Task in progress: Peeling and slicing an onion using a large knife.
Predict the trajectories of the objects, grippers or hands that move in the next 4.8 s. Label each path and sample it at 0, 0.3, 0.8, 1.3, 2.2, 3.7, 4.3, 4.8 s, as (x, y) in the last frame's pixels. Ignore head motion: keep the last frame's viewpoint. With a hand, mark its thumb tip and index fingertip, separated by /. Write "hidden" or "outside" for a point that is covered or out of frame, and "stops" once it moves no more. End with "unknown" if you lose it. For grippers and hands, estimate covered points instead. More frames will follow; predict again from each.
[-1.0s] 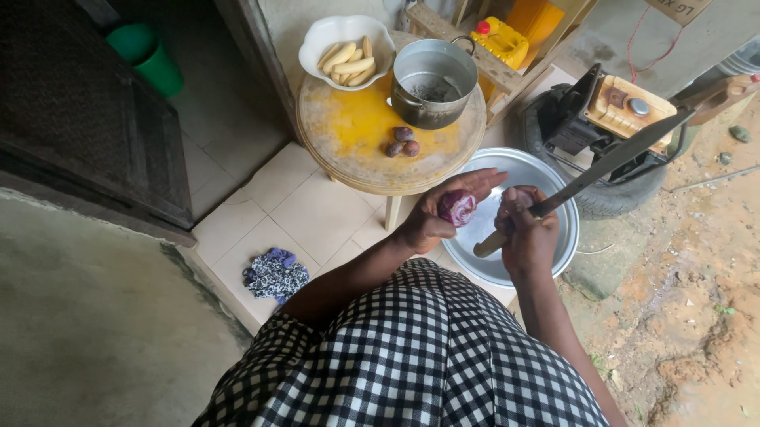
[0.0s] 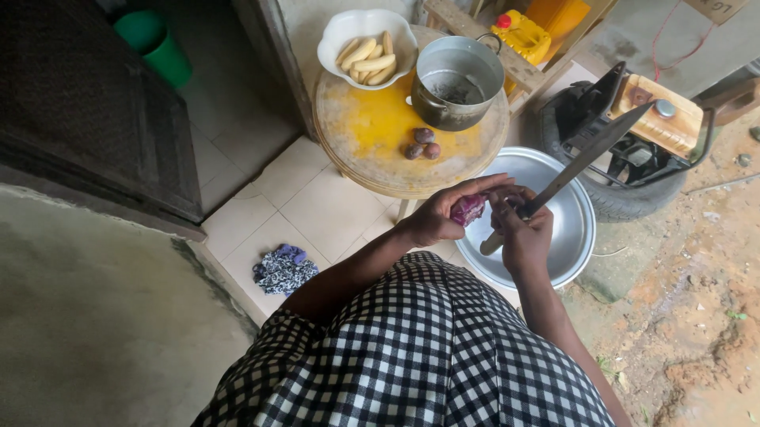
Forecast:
large knife: (570, 173) (550, 164) (528, 157) (479, 171) (424, 168) (431, 153) (429, 148) (425, 147)
peeled purple onion: (467, 210) (435, 197) (385, 166) (392, 175) hidden (378, 127) stops
left hand: (459, 235)/(505, 177) (435, 227)/(473, 165) (398, 182)/(397, 150) (390, 170)/(391, 159) (392, 171)/(393, 161) (409, 178)/(420, 163) (409, 184)/(414, 165) (408, 179)/(403, 159)
right hand: (493, 197)/(494, 195) (481, 188)/(482, 187) (477, 182)/(478, 182) (461, 176)/(460, 174) (429, 185)/(436, 181) (431, 170)/(430, 169) (432, 168)/(431, 164) (420, 172)/(429, 162)

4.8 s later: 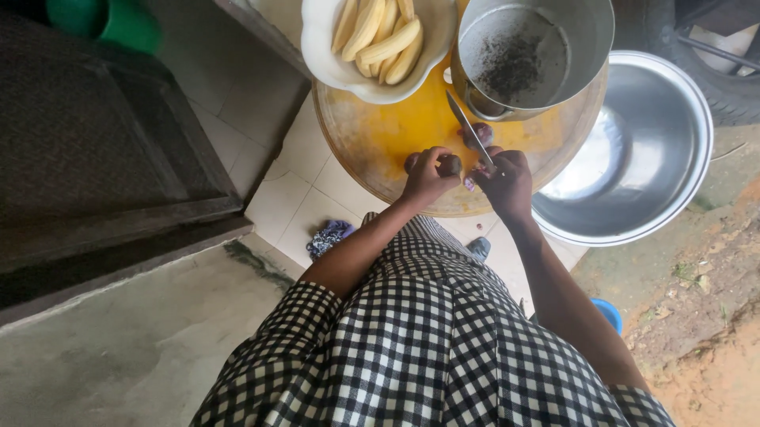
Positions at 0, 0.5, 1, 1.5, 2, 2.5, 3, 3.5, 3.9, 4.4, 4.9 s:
large knife: (477, 142) (484, 131) (475, 138) (486, 141) (488, 133) (489, 136) (487, 137) (506, 132) (504, 139) (516, 137) (515, 136)
small dark red onion: (449, 166) (448, 164) (446, 163) (450, 161) (453, 161) (466, 163) (472, 166) (469, 162) (477, 166) (460, 158) (466, 162)
left hand: (458, 180)/(449, 152) (457, 172)/(450, 153) (454, 169)/(448, 152) (457, 169)/(452, 153) (461, 170)/(457, 154) (483, 163)/(483, 158) (490, 167)/(490, 165) (482, 163)/(483, 159) (498, 172)/(494, 166) (480, 160)/(470, 157) (486, 159)/(482, 160)
right hand: (473, 176)/(485, 162) (483, 173)/(483, 159) (479, 172)/(486, 165) (492, 171)/(485, 161) (495, 166)/(498, 158) (492, 178)/(490, 153) (496, 178)/(494, 159) (507, 171)/(505, 154) (501, 170)/(501, 157) (511, 168)/(512, 151) (516, 170)/(507, 152)

